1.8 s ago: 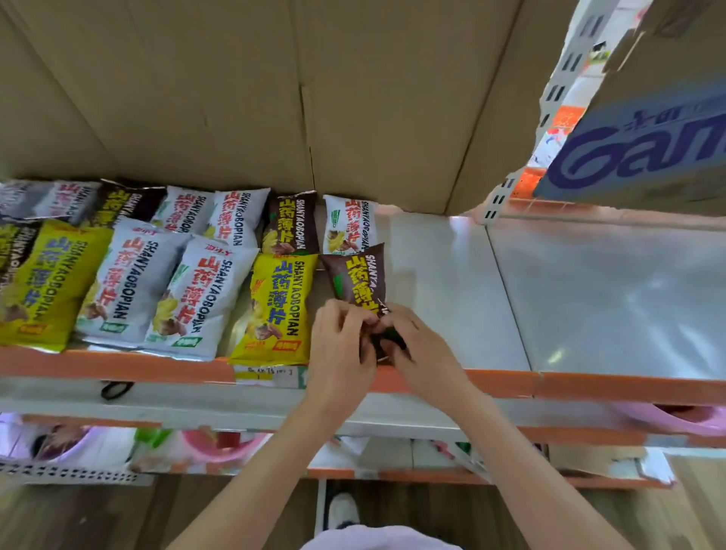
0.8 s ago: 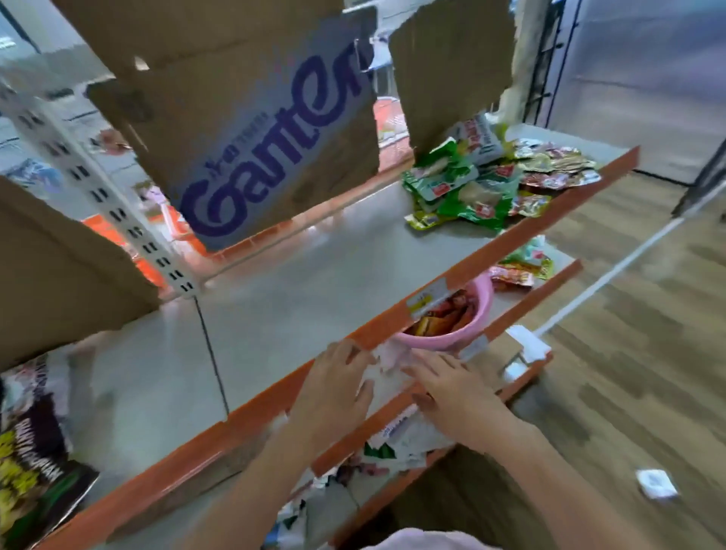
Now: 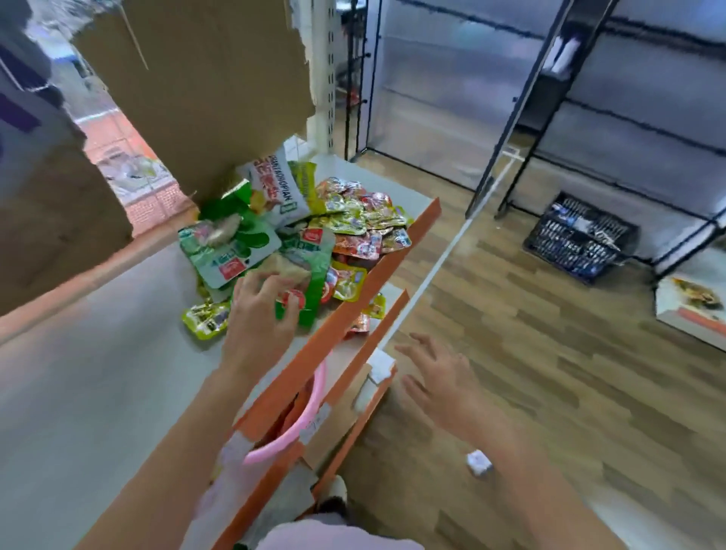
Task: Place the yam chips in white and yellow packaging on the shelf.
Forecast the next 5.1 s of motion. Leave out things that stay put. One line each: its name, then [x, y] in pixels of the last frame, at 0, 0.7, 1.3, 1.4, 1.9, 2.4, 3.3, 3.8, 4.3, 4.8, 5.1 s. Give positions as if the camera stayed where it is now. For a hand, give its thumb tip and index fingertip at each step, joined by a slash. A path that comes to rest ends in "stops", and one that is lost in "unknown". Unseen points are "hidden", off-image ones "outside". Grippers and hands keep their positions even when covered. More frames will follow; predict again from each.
white yam chip bag: [275, 187] [275, 187] [278, 187] [283, 182] [303, 200] [251, 377] hidden hidden hidden outside outside
yellow yam chip bag: [304, 185] [304, 185] [305, 180] [309, 178] [320, 178] [250, 333] outside outside outside outside outside
left hand: [292, 302]/[290, 286] [265, 257]/[246, 240] [284, 181]/[258, 198] [295, 181]/[264, 185] [314, 197]/[282, 194] [263, 353]/[209, 367] unknown
right hand: [399, 370]/[391, 338] [309, 193]/[309, 185] [300, 197]/[318, 202] [305, 196]/[320, 201] [318, 185]/[331, 192] [284, 343]/[281, 334] unknown

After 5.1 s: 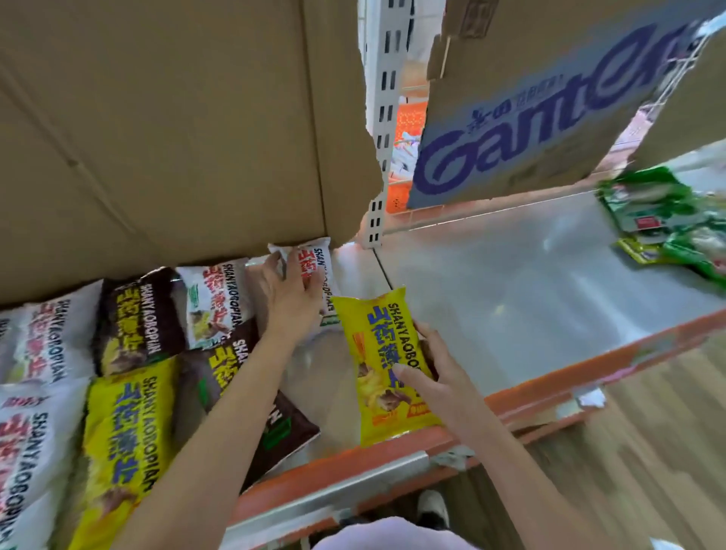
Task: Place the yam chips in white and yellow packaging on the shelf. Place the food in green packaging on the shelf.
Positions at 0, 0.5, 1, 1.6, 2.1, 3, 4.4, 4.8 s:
yellow yam chip bag: [386, 363] [344, 381] [335, 386] stops
green pickled radish pouch: [703, 247] [703, 247] [703, 247] [703, 247] [703, 247] [693, 259] [673, 273] [583, 300]
green pickled radish pouch: hidden hidden hidden hidden hidden hidden [565, 291] [487, 330]
left hand: [317, 269]/[296, 253] [339, 357]/[335, 326] [418, 404]/[436, 376] [723, 454]/outside outside [652, 238]/[632, 234] [570, 287]/[565, 262] [465, 302]/[458, 281]
right hand: [390, 368]/[400, 323] [344, 380]/[356, 345] [492, 439]/[474, 409] outside outside [714, 248]/outside [684, 224]/[681, 216] [587, 293]/[583, 273]

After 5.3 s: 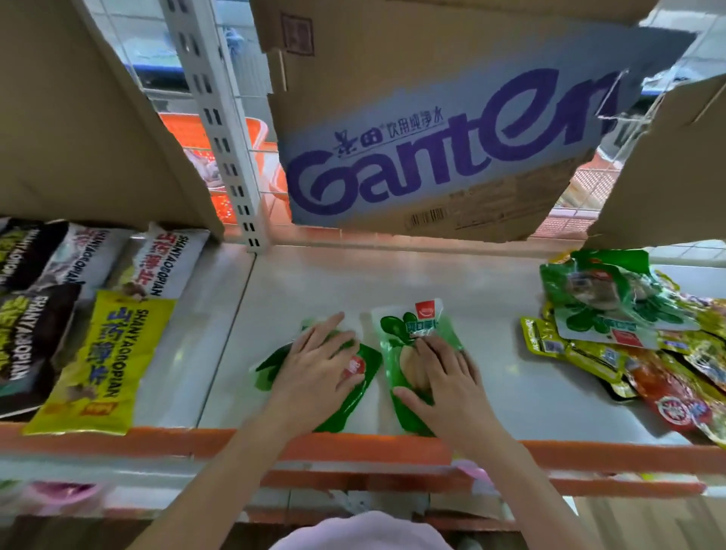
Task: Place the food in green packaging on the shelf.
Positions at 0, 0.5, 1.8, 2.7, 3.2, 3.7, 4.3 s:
green pickled radish pouch: [420, 363] [373, 367] [325, 296] [334, 288] stops
green pickled radish pouch: [323, 374] [302, 368] [267, 291] stops
green pickled radish pouch: [596, 304] [596, 304] [596, 304] [604, 301] [595, 284] [477, 326] [412, 363]
green pickled radish pouch: [652, 293] [652, 293] [652, 293] [652, 293] [635, 286] [588, 298] [482, 295]
left hand: [363, 373]/[357, 346] [304, 369]/[304, 324] [319, 336]/[318, 321] [611, 309]/[568, 282] [598, 302]/[579, 263] [454, 318]/[465, 297] [354, 384]/[381, 388]
right hand: [394, 384]/[416, 332] [394, 388]/[393, 323] [348, 342]/[336, 332] [691, 344]/[688, 329] [642, 306]/[665, 304] [611, 275]/[621, 277] [518, 293]/[524, 288]

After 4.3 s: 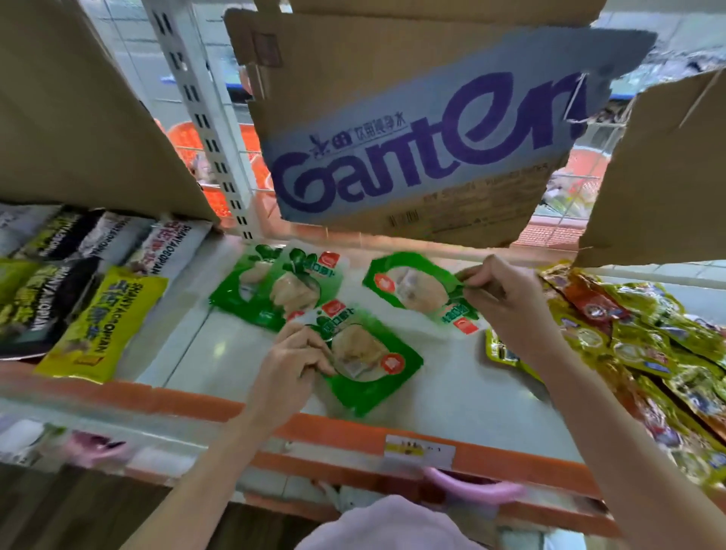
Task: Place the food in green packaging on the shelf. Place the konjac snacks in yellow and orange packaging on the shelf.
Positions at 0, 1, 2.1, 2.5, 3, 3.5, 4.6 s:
green pickled radish pouch: [361, 354] [338, 356] [282, 321] [247, 308] [241, 339] stops
green pickled radish pouch: [422, 291] [410, 365] [346, 305] [294, 332] [283, 325] [288, 335] [288, 335]
small yellow konjac packet: [503, 349] [503, 349] [503, 349] [503, 349] [503, 349] [505, 349] [459, 352]
small yellow konjac packet: hidden [559, 355] [559, 355] [559, 355] [559, 355] [568, 350] [552, 327]
left hand: [305, 368]/[326, 374] [327, 358]/[327, 320] [258, 328]/[260, 303] [244, 325]/[237, 301] [346, 350]/[349, 334] [503, 358]/[506, 340] [464, 370]/[459, 335]
right hand: [466, 294]/[466, 288] [400, 382]/[412, 344] [354, 315]/[360, 290] [314, 355]/[316, 317] [384, 379]/[382, 355] [568, 379]/[566, 363] [559, 350]/[572, 322]

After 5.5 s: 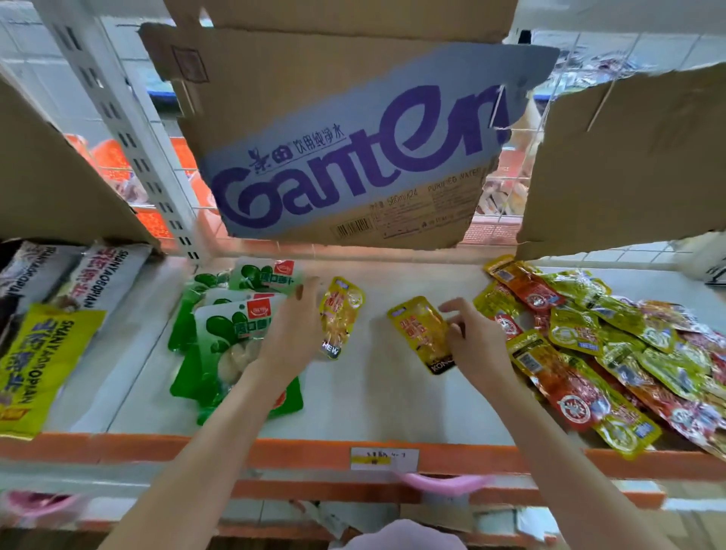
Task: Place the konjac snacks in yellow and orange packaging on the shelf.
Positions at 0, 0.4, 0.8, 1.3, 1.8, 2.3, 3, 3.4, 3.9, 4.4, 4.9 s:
small yellow konjac packet: [338, 315] [338, 311] [336, 300] [337, 297] [336, 305] stops
small yellow konjac packet: [424, 333] [400, 324] [380, 302] stops
orange konjac packet: [510, 331] [510, 331] [510, 331] [510, 331] [510, 331] [522, 322] [464, 332] [426, 344] [379, 357] [325, 328] [333, 381]
orange konjac packet: [556, 383] [556, 383] [556, 383] [556, 383] [556, 383] [572, 362] [561, 332] [537, 328] [441, 309] [409, 343] [382, 381]
left hand: [313, 309]/[317, 282] [342, 328]/[343, 301] [343, 329]/[343, 293] [350, 327]/[352, 305] [479, 357]/[471, 335] [519, 344]/[504, 333] [448, 329]/[456, 315] [406, 299]/[451, 314] [411, 355]/[403, 328] [358, 330]/[341, 311] [343, 370]/[321, 327]
right hand: [456, 327]/[440, 309] [386, 355]/[392, 325] [361, 319]/[371, 314] [372, 333]/[376, 309] [529, 357]/[547, 333] [539, 386]/[572, 359] [539, 363]/[534, 312] [526, 307]/[457, 313] [444, 317]/[442, 299] [435, 337]/[425, 316] [388, 383]/[402, 378]

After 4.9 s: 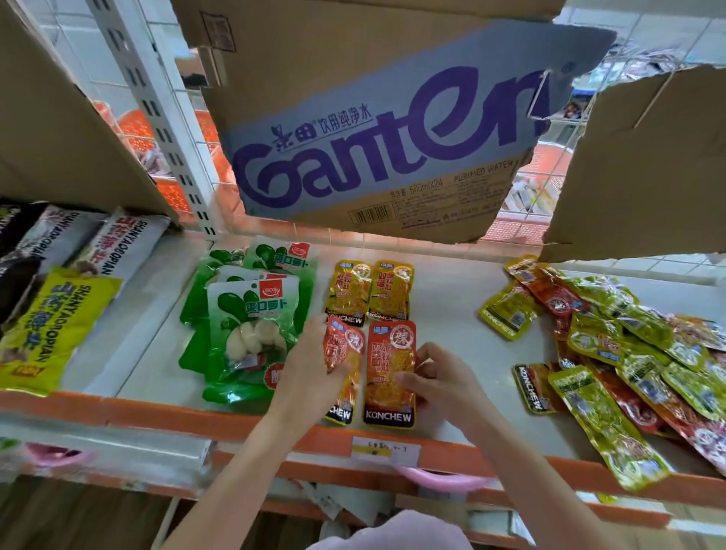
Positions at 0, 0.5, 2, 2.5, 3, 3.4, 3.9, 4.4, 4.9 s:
orange konjac packet: [390, 373] [399, 396] [369, 359] stops
orange konjac packet: [542, 388] [542, 388] [507, 298] [451, 300] [406, 294] [417, 374] [410, 375] [398, 373] [398, 373]
large yellow konjac packet: [609, 426] [609, 426] [613, 321] [506, 340] [451, 319] [462, 382] [449, 377] [456, 367] [456, 367]
small yellow konjac packet: [510, 310] [510, 310] [510, 310] [510, 310] [510, 310] [510, 310] [510, 310] [523, 308] [516, 335]
small yellow konjac packet: [596, 338] [596, 338] [596, 338] [596, 338] [596, 338] [596, 338] [596, 338] [591, 333] [577, 336]
left hand: [351, 358]/[332, 313] [415, 358]/[415, 329] [526, 323]/[514, 286] [476, 319]/[447, 283] [436, 327]/[417, 298] [407, 379]/[417, 340] [418, 374]/[425, 349] [531, 331]/[522, 294] [518, 354]/[512, 317]
right hand: [395, 376]/[410, 372] [446, 378]/[453, 368] [597, 342]/[624, 318] [507, 338]/[508, 315] [441, 335]/[449, 315] [453, 383]/[468, 356] [453, 381]/[469, 344] [576, 351]/[590, 315] [587, 364]/[588, 344]

